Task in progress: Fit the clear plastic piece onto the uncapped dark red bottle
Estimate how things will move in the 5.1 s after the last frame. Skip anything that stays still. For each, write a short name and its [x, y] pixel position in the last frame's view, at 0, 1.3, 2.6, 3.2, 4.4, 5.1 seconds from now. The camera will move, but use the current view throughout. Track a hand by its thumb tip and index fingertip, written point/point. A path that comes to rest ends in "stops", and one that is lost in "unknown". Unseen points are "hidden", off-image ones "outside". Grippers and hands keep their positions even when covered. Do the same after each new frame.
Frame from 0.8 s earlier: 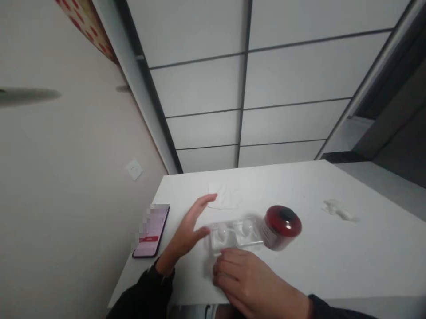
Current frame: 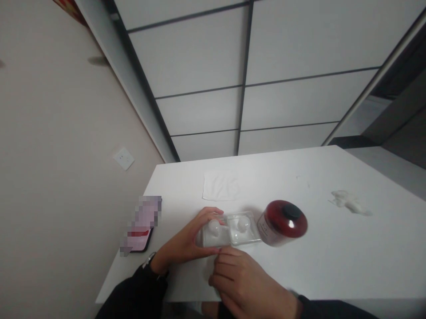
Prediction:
white spray pump top: [214, 227] [212, 226] [208, 204] [203, 178] [215, 181] [215, 181]
left hand: [223, 255]/[224, 228] [220, 250]/[219, 218] [212, 214]/[203, 200] [202, 176]/[200, 167] [235, 212]/[244, 202] [242, 236]/[260, 221]
right hand: [219, 290]/[216, 295] [215, 286]/[213, 291] [216, 280]/[207, 283] [217, 283]/[207, 285] [229, 285]/[216, 288] [229, 271]/[217, 272]

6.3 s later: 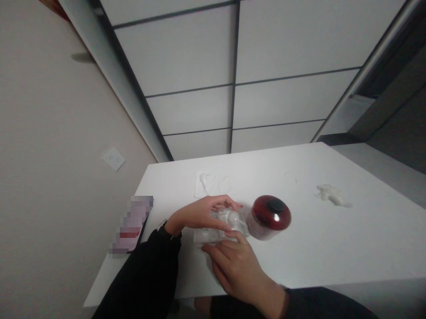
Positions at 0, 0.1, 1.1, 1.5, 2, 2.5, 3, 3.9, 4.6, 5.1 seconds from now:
white spray pump top: [233, 217] [232, 218] [233, 216] [233, 218] [233, 217] [232, 211] [232, 207] [224, 194] [217, 177] [217, 178]
left hand: [233, 233]/[241, 216] [232, 236]/[240, 217] [231, 239]/[243, 197] [219, 220]/[241, 193] [231, 226]/[242, 198] [234, 222]/[244, 201] [232, 210]/[239, 202] [235, 207]/[225, 185] [223, 175]/[221, 170] [197, 188]/[219, 197]
right hand: [216, 256]/[201, 251] [215, 256]/[202, 253] [215, 257]/[205, 260] [215, 258]/[206, 261] [215, 259]/[206, 261] [217, 259]/[205, 260] [216, 261]/[205, 260] [217, 263]/[205, 261] [216, 263]/[208, 266] [230, 283]/[214, 280]

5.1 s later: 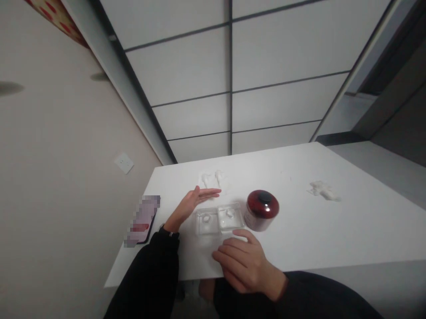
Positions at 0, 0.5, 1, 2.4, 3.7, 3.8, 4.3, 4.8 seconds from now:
dark red bottle: [261, 210] [261, 210] [260, 214] [260, 217] [263, 218] [263, 218] [263, 224] [251, 245]
black bottle cap: [264, 198] [265, 198] [268, 206] [267, 208] [260, 193] stops
left hand: [199, 185]/[219, 194] [209, 196]/[228, 208] [210, 201]/[227, 210] [212, 202]/[227, 207] [202, 191]/[219, 198] [197, 202]/[216, 199] [212, 234]/[202, 210] [212, 236]/[202, 210]
right hand: [227, 261]/[214, 259] [252, 204]/[256, 191] [263, 203]/[258, 198] [263, 207]/[257, 200] [262, 198]/[258, 189] [265, 199]/[259, 187] [289, 218]/[259, 198] [254, 255]/[240, 226]

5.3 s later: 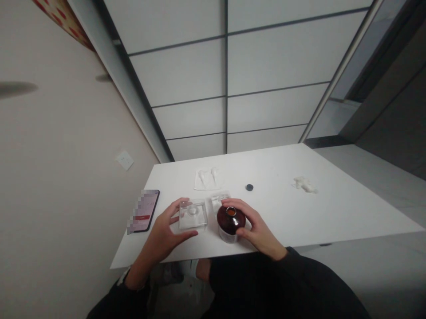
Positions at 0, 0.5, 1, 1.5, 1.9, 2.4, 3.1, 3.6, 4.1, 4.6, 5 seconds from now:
clear square bottle: [192, 215] [199, 214] [203, 213] [203, 211] [204, 211] [205, 211] [206, 209] stops
left hand: [196, 230]/[188, 201] [206, 229]/[200, 189] [209, 229]/[207, 193] [209, 227]/[212, 195] [210, 227]/[215, 198] [210, 226]/[216, 197] [211, 226]/[219, 197] [210, 224]/[220, 197] stops
right hand: [234, 234]/[223, 207] [224, 236]/[220, 206] stops

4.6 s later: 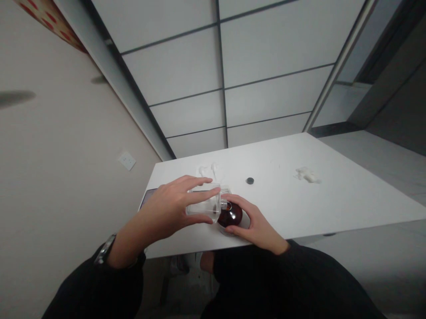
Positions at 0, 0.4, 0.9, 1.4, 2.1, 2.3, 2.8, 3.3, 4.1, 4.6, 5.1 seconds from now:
clear square bottle: [204, 204] [205, 203] [206, 202] [207, 203] [210, 202] [210, 201] [213, 200] [216, 200] [221, 199] [215, 197] [206, 208]
left hand: [208, 217]/[220, 191] [209, 217]/[220, 192] [211, 219]/[219, 193] [210, 219]/[218, 197] [213, 217]/[222, 197] [215, 216]/[223, 199] [217, 216]/[226, 199] [221, 215]/[230, 199] [228, 217]/[236, 203] [222, 216]/[228, 203] [214, 223]/[215, 192]

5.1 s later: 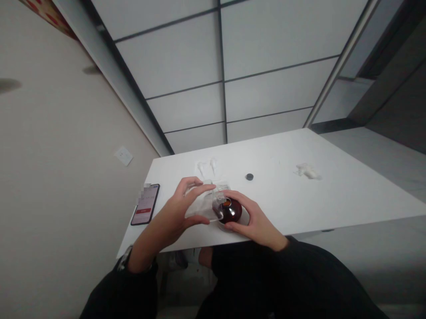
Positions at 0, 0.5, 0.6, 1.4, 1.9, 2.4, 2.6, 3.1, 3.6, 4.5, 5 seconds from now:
clear square bottle: [205, 204] [195, 204] [196, 203] [206, 196] [214, 193] [218, 193] [222, 192] [226, 192] [230, 193] [233, 192] [222, 192]
left hand: [213, 220]/[214, 188] [200, 218]/[191, 193] [200, 218]/[193, 192] [208, 215]/[198, 165] [214, 214]/[214, 163] [220, 210]/[224, 162] [226, 211]/[232, 163] [231, 210]/[241, 165] [240, 209]/[253, 169] [246, 209]/[256, 170] [231, 203]/[233, 170]

